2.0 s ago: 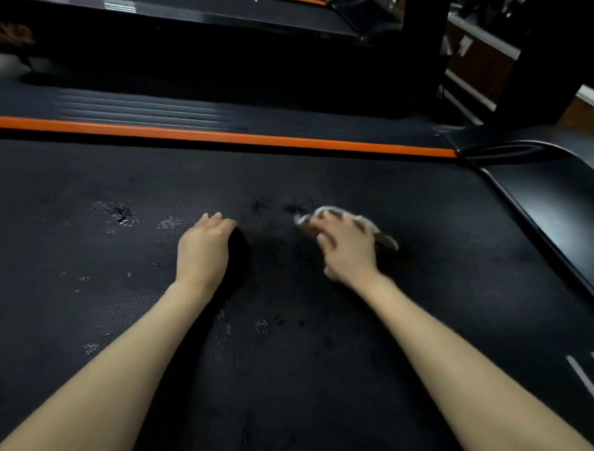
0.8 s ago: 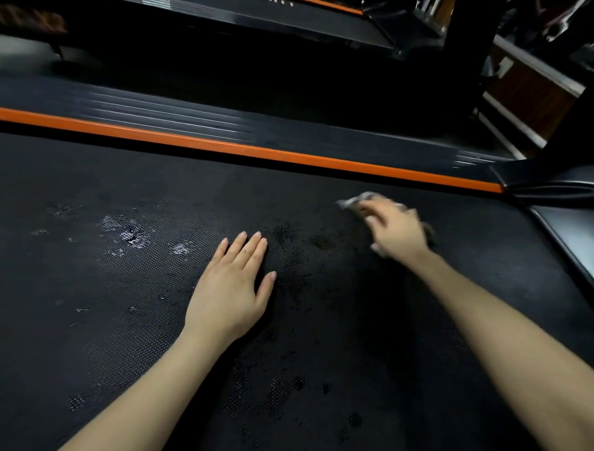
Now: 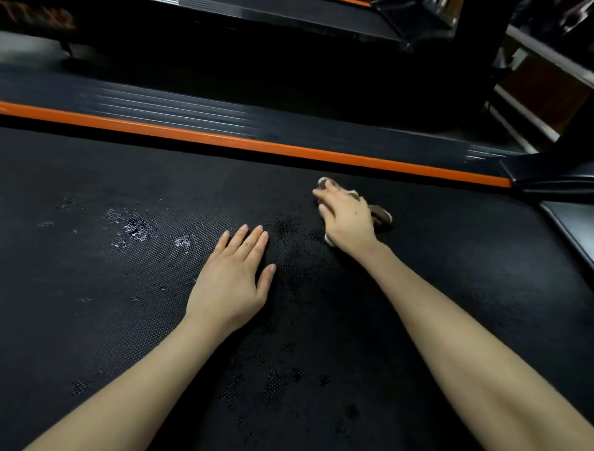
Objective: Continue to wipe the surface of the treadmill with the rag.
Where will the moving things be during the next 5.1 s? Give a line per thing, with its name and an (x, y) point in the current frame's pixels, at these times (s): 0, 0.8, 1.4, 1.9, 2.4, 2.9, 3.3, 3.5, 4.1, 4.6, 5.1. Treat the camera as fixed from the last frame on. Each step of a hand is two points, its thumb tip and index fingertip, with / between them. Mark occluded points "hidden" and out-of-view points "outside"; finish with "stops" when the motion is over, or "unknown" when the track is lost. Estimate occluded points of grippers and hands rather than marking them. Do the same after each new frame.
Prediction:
brown rag with white trim: (355, 206) (406, 269) outside outside (341, 389) (342, 336) (357, 295) (313, 343) (311, 322) (342, 235) (335, 214)
left hand: (274, 263)/(263, 229) (270, 256)/(261, 228) (213, 317)/(241, 297) (172, 392)/(194, 374) (179, 408)/(203, 360) (188, 406)/(188, 331) (191, 343)/(192, 285) (203, 312)/(206, 263) (205, 308)/(210, 261) (209, 299)/(212, 265) (218, 261)/(225, 230)
right hand: (321, 204)/(313, 190) (381, 268)/(378, 245) outside/(401, 406) outside/(387, 428) (286, 382)/(309, 338) (307, 325)/(301, 301) (336, 275)/(329, 257) (283, 358)/(269, 333) (281, 340)/(282, 291) (313, 229)/(305, 218) (317, 210)/(304, 203)

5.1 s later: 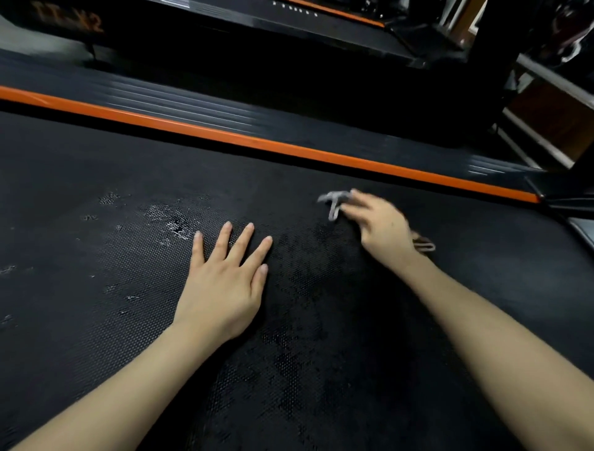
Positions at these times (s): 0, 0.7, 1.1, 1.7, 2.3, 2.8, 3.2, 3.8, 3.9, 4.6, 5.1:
brown rag with white trim: (374, 221) (372, 190) (337, 233) (341, 198) (337, 275) outside outside outside outside (343, 439) (336, 343)
left hand: (267, 263)/(268, 233) (266, 264)/(265, 239) (267, 263)/(269, 231) (266, 263)/(270, 231) (264, 261)/(267, 231) (241, 330)/(237, 288) (218, 371)/(223, 338) (238, 394)/(230, 328) (235, 391)/(231, 327) (220, 385)/(232, 337) (224, 330)/(231, 280)
right hand: (356, 216)/(340, 210) (333, 192)/(319, 180) (310, 245)/(305, 209) (312, 189)/(311, 180) (295, 272)/(293, 256) outside/(339, 407) outside/(411, 430) outside outside outside/(291, 412) (288, 331)/(293, 294)

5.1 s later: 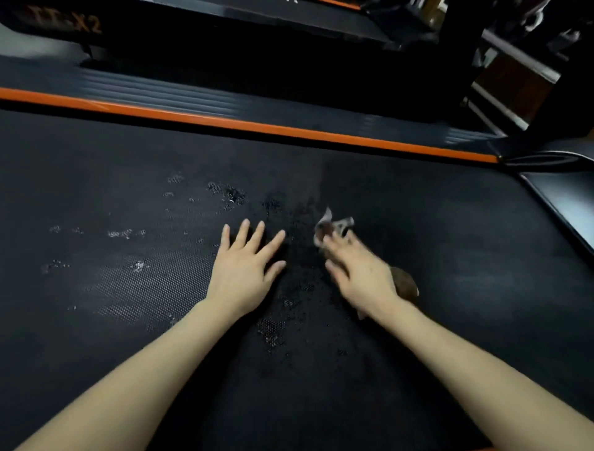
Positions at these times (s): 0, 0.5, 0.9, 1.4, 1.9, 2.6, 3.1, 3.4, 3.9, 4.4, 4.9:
brown rag with white trim: (360, 263) (359, 190) (375, 176) (375, 169) (327, 209) (401, 295) (390, 324) (400, 354) (333, 293) (319, 240) (318, 210)
left hand: (288, 258)/(282, 229) (284, 245)/(287, 223) (282, 247)/(283, 229) (281, 246)/(282, 229) (282, 247)/(282, 229) (280, 246)/(282, 223) (284, 285)/(276, 261) (266, 307)/(259, 308) (209, 248)/(204, 252) (199, 224)/(195, 196) (197, 226)/(196, 200)
right hand: (327, 258)/(325, 236) (338, 173)/(341, 164) (362, 163)/(361, 158) (366, 158)/(362, 154) (298, 206)/(293, 194) (378, 295)/(368, 278) (369, 328)/(358, 303) (367, 376)/(358, 319) (318, 262)/(317, 263) (309, 227)/(309, 212) (305, 196)/(306, 190)

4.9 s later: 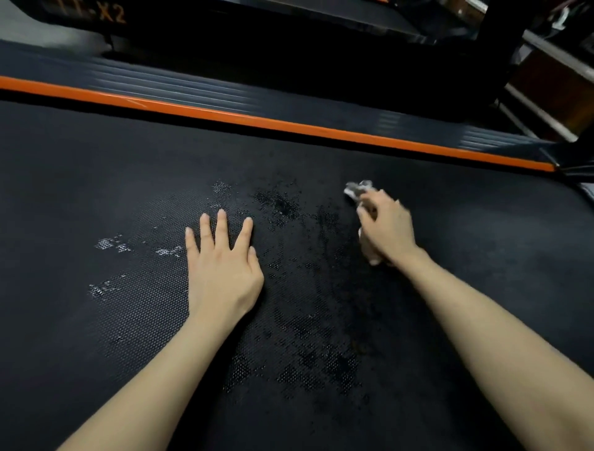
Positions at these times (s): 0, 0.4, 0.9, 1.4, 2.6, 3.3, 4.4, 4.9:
brown rag with white trim: (371, 223) (338, 236) (328, 197) (356, 185) (366, 164) (352, 190) (308, 164) (313, 237)
left hand: (251, 244)/(246, 212) (251, 244)/(243, 214) (253, 243)/(246, 212) (252, 244)/(243, 216) (253, 246)/(243, 223) (252, 246)/(242, 224) (253, 242)/(246, 214) (253, 243)/(244, 210)
right hand: (359, 208)/(358, 200) (323, 226)/(319, 215) (318, 184)/(312, 178) (337, 192)/(346, 153) (359, 160)/(366, 137) (322, 190)/(325, 173) (308, 161)/(301, 146) (320, 251)/(298, 229)

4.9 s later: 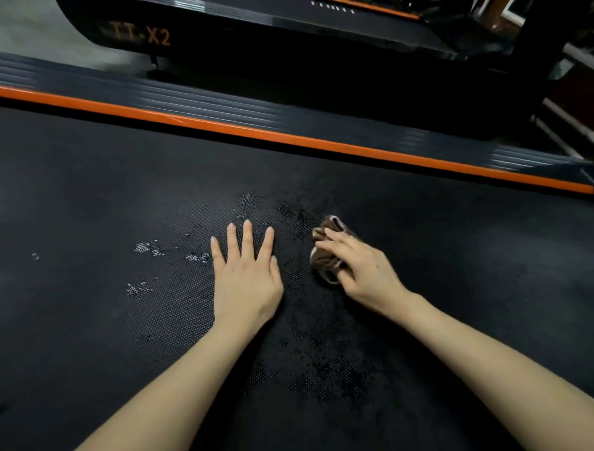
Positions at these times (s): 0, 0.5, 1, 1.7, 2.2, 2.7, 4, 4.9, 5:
brown rag with white trim: (332, 251) (335, 303) (359, 367) (465, 394) (339, 276) (322, 294) (339, 231) (294, 241) (332, 206)
left hand: (274, 254)/(267, 222) (271, 252)/(266, 221) (272, 253)/(270, 229) (266, 263)/(265, 258) (272, 263)/(269, 260) (261, 252)/(261, 254) (198, 231)/(192, 232) (198, 230)/(201, 228) (200, 230)/(202, 228)
right hand: (338, 266)/(318, 243) (338, 324)/(316, 298) (372, 390)/(341, 355) (479, 419)/(445, 370) (343, 285)/(325, 256) (329, 306)/(310, 279) (337, 232)/(341, 219) (300, 255)/(288, 231) (331, 211)/(329, 198)

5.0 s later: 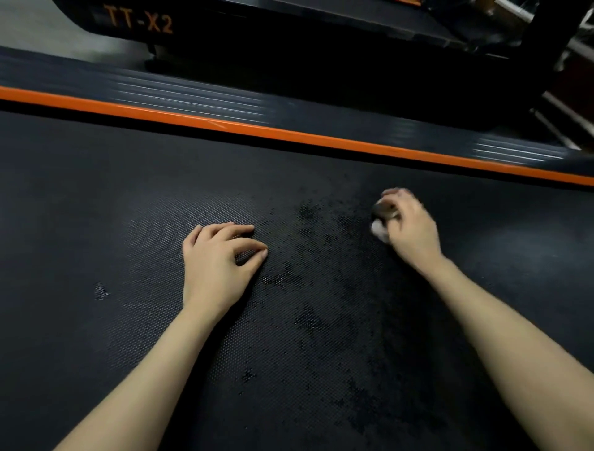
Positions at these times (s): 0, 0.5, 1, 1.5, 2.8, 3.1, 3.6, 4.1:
brown rag with white trim: (388, 214) (379, 179) (356, 189) (385, 286) (431, 429) (342, 407) (360, 291) (328, 269)
left hand: (266, 249)/(267, 247) (269, 246)/(268, 246) (268, 244)/(266, 244) (254, 250)/(255, 250) (209, 319)/(209, 322) (206, 321)/(207, 323) (206, 320)/(208, 322) (210, 325)/(213, 325)
right hand: (391, 220)/(381, 205) (375, 183)/(377, 170) (358, 198)/(346, 183) (395, 311)/(372, 281) (408, 434)/(404, 392) (333, 444)/(326, 398) (335, 289)/(334, 273) (313, 284)/(307, 261)

